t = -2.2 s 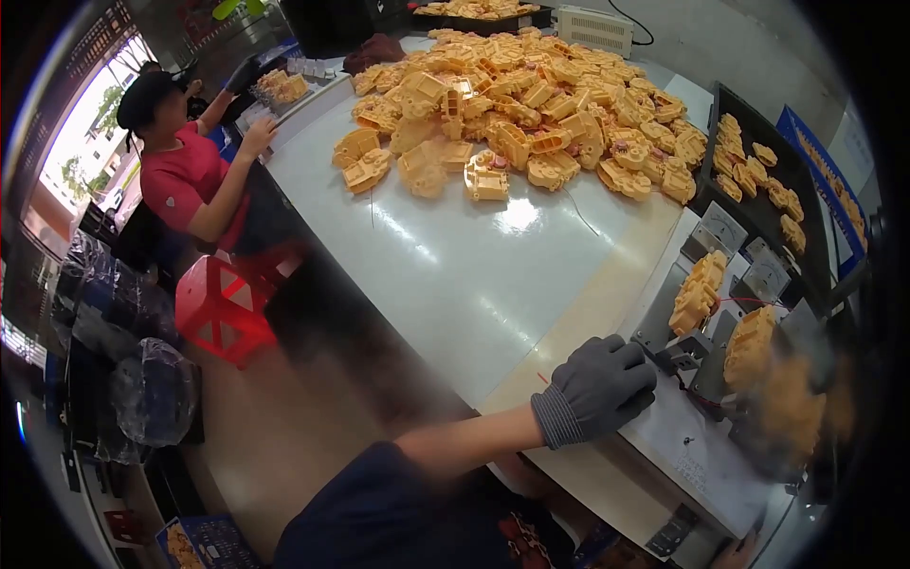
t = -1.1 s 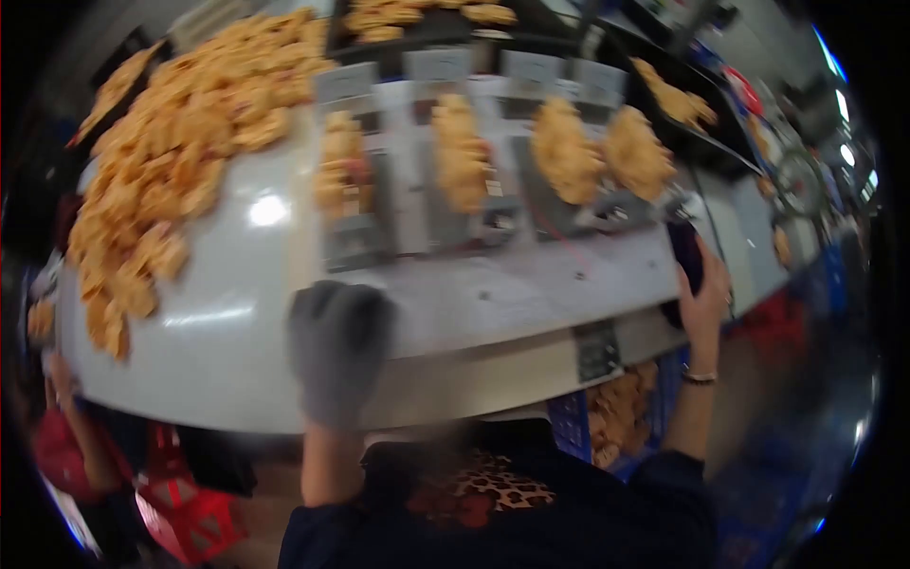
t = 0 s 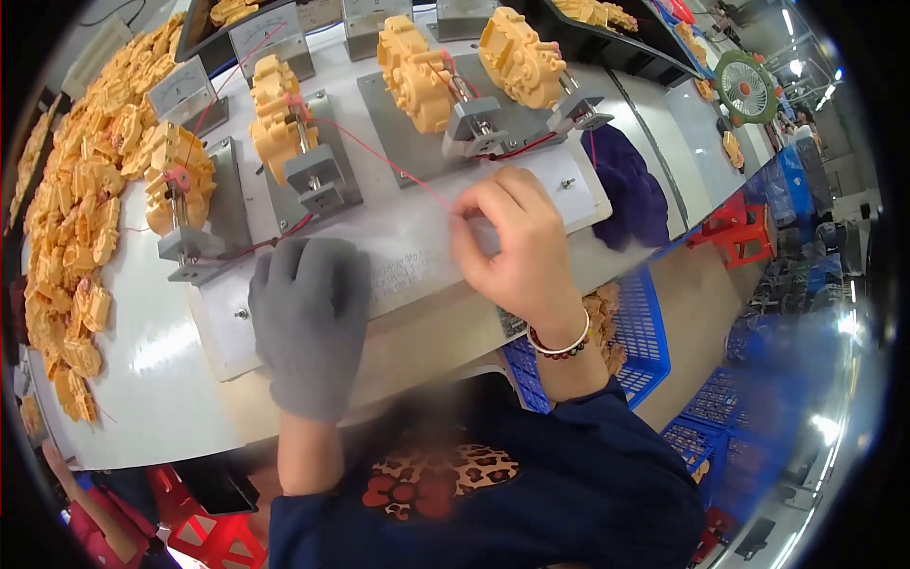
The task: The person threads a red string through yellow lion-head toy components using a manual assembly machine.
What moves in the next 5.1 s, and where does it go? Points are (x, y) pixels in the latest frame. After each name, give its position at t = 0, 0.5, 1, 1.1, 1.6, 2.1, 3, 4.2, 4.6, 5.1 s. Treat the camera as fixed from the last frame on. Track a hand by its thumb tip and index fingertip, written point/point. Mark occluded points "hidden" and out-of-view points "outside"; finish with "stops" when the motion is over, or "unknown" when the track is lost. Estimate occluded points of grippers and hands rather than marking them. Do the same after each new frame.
left hand: (353, 266)/(345, 259) (232, 302)/(221, 304) (226, 285)/(215, 309) (221, 287)/(214, 303) (218, 288)/(206, 284) (224, 289)/(213, 293) (155, 190)/(161, 163) (249, 331)/(242, 314) (247, 318)/(242, 310) (249, 319)/(244, 313)
right hand: (469, 220)/(473, 209) (445, 273)/(457, 272) (307, 266)/(310, 262) (306, 265)/(308, 261) (307, 264)/(312, 262) (304, 260)/(310, 258) (234, 336)/(190, 269) (358, 276)/(361, 260) (355, 265)/(357, 253) (363, 286)/(367, 277)

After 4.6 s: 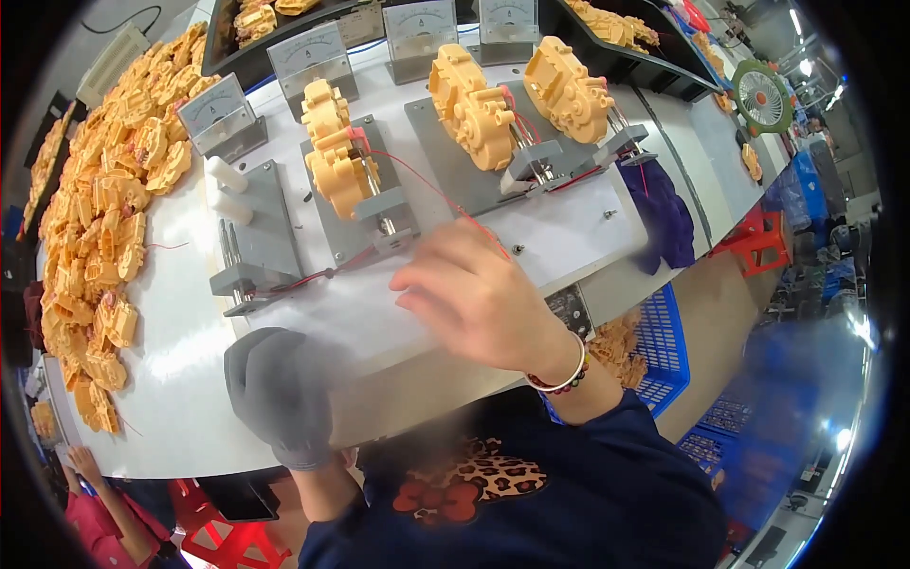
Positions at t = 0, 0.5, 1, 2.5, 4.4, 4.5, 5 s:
yellow plastic toy gearbox: (471, 108) (471, 108) (471, 108) (471, 108) (471, 108) (464, 115) (297, 0)
left hand: (295, 348)/(290, 340) (296, 349)/(291, 343) (285, 367)/(274, 355) (318, 398)/(298, 386) (458, 192)/(441, 143) (504, 115)/(455, 79) outside
right hand: (409, 299)/(411, 288) (415, 319)/(422, 311) (435, 310)/(438, 219) (511, 256)/(514, 241) (534, 266)/(531, 201) (528, 272)/(522, 211) (529, 291)/(535, 180)

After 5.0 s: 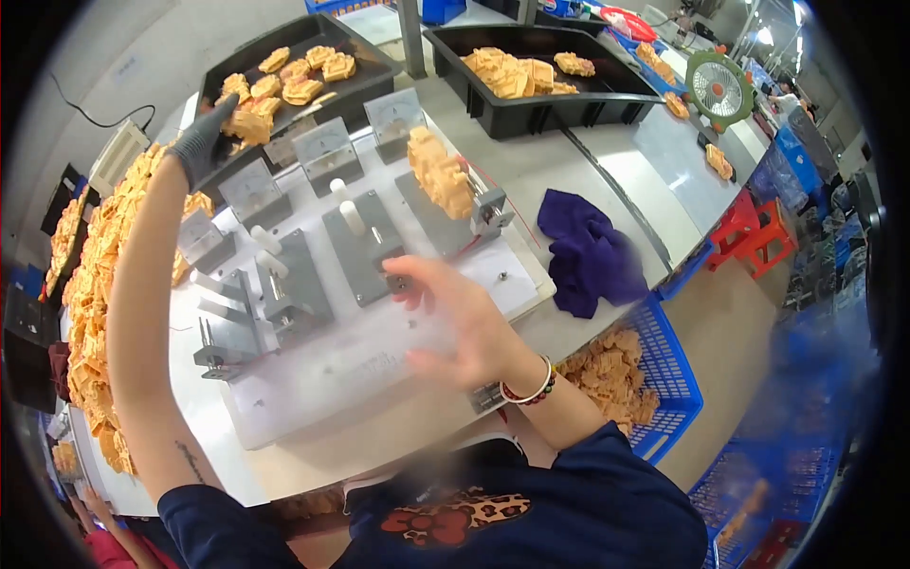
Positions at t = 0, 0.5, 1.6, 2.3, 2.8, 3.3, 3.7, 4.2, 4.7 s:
yellow plastic toy gearbox: (439, 172) (439, 172) (439, 172) (439, 172) (414, 146) hidden hidden hidden hidden
yellow plastic toy gearbox: hidden hidden hidden hidden hidden hidden (176, 263) (179, 259) (207, 285)
left hand: (237, 92)/(233, 108) (163, 257)/(173, 256) (265, 407)/(260, 399) (277, 405)/(268, 375) (432, 157)/(416, 140) (192, 118)/(196, 108) (153, 230)/(141, 210) (204, 282)/(174, 260) (217, 293)/(196, 275)
right hand: (417, 355)/(393, 267) (499, 288)/(504, 262) (526, 268)/(522, 267) (496, 258)/(507, 203) (489, 284)/(490, 239) (470, 292)/(471, 233) (518, 243)/(538, 177) (477, 344)/(488, 316) (270, 411)/(241, 356)

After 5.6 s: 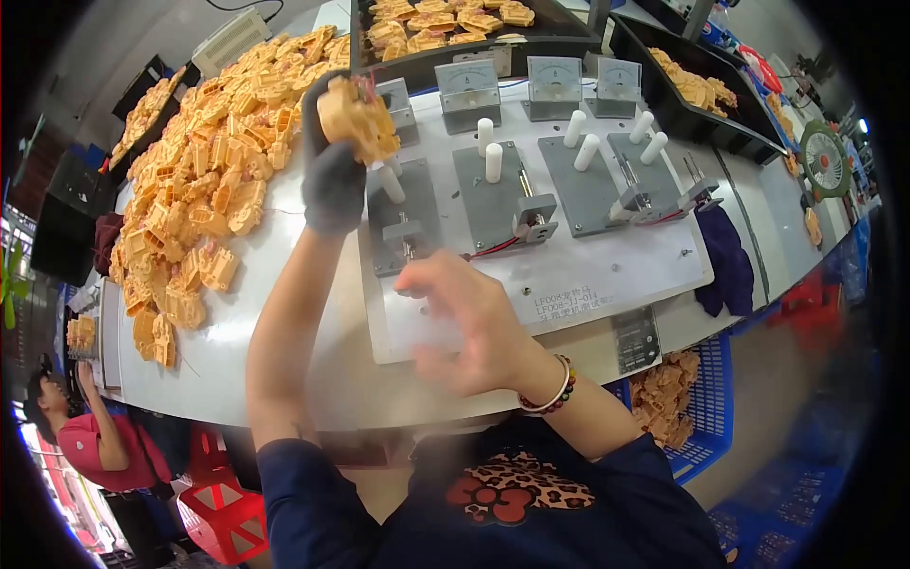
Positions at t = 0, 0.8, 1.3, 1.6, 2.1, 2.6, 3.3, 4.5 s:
yellow plastic toy gearbox: (358, 119) (387, 182) stops
yellow plastic toy gearbox: (246, 206) (257, 205) (301, 141) (462, 98) (494, 150) (493, 162) stops
yellow plastic toy gearbox: hidden hidden hidden hidden (257, 243) (259, 229) (427, 138) (601, 164)
left hand: (350, 148)/(349, 84) (280, 222)/(246, 205) (251, 134)/(292, 101) (478, 72)/(458, 67) (529, 171)/(509, 146) (265, 218)/(243, 192) (399, 173)/(410, 94) (579, 188)/(615, 135)
right hand: (425, 346)/(406, 287) (516, 343)/(514, 303) (533, 278)/(539, 221) (531, 296)/(529, 252) (532, 303)/(534, 251) (649, 295)/(692, 241) (625, 268)/(639, 217) (625, 270)/(645, 209)

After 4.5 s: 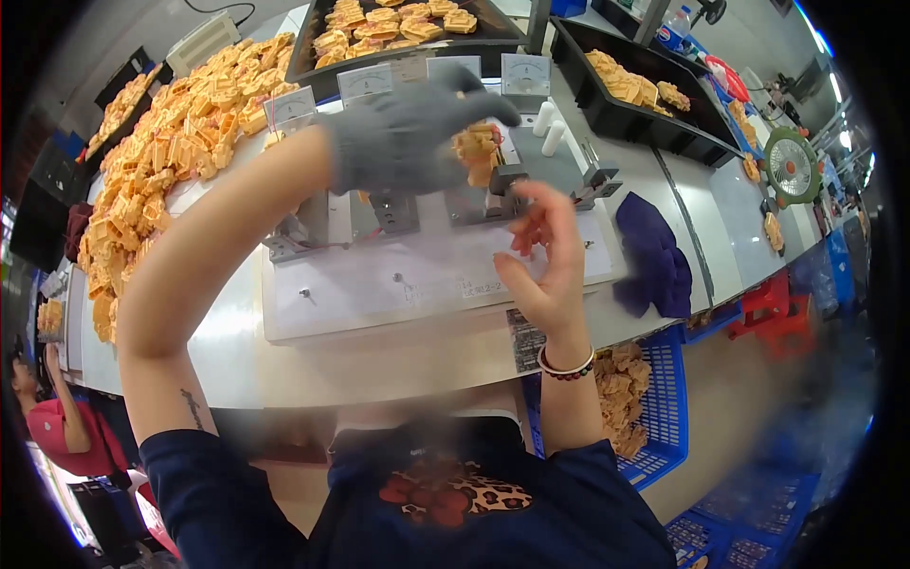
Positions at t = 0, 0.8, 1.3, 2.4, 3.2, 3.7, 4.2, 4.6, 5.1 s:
yellow plastic toy gearbox: hidden (168, 253) hidden (308, 43) (533, 85) (555, 143) (562, 128) stops
left hand: (453, 176)/(495, 123) (202, 264)/(173, 253) (414, 271)/(411, 239) (329, 28)/(336, 2) (521, 103)/(549, 77) (535, 116)/(584, 102) (322, 319)/(322, 307) (319, 298)/(312, 295) (335, 294)/(326, 286)
right hand: (511, 259)/(529, 195) (537, 246)/(554, 190) (402, 338)/(390, 309) (556, 215)/(585, 178) (584, 239)/(598, 209) (583, 220)/(616, 190) (585, 253)/(590, 243) (626, 189)/(640, 152) (595, 164)/(596, 127)

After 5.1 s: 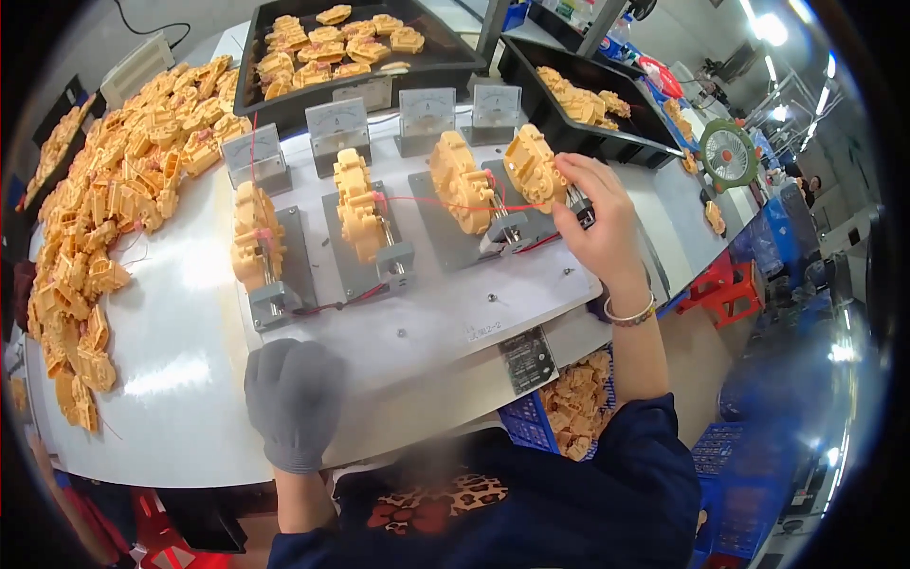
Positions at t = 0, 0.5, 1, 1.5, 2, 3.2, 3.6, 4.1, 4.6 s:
left hand: (322, 364)/(313, 358) (360, 360)/(342, 356) (356, 364)/(336, 360) (311, 379)/(297, 374) (309, 379)/(299, 368) (339, 381)/(333, 385) (338, 357)/(324, 354) (330, 354)/(320, 349) (323, 363)/(316, 358)
right hand: (561, 203)/(561, 167) (590, 191)/(594, 161) (577, 230)/(582, 203) (593, 264)/(593, 261) (603, 268)/(619, 260) (606, 267)/(609, 267) (527, 212)/(532, 197) (585, 259)/(590, 250) (585, 259)/(583, 254)

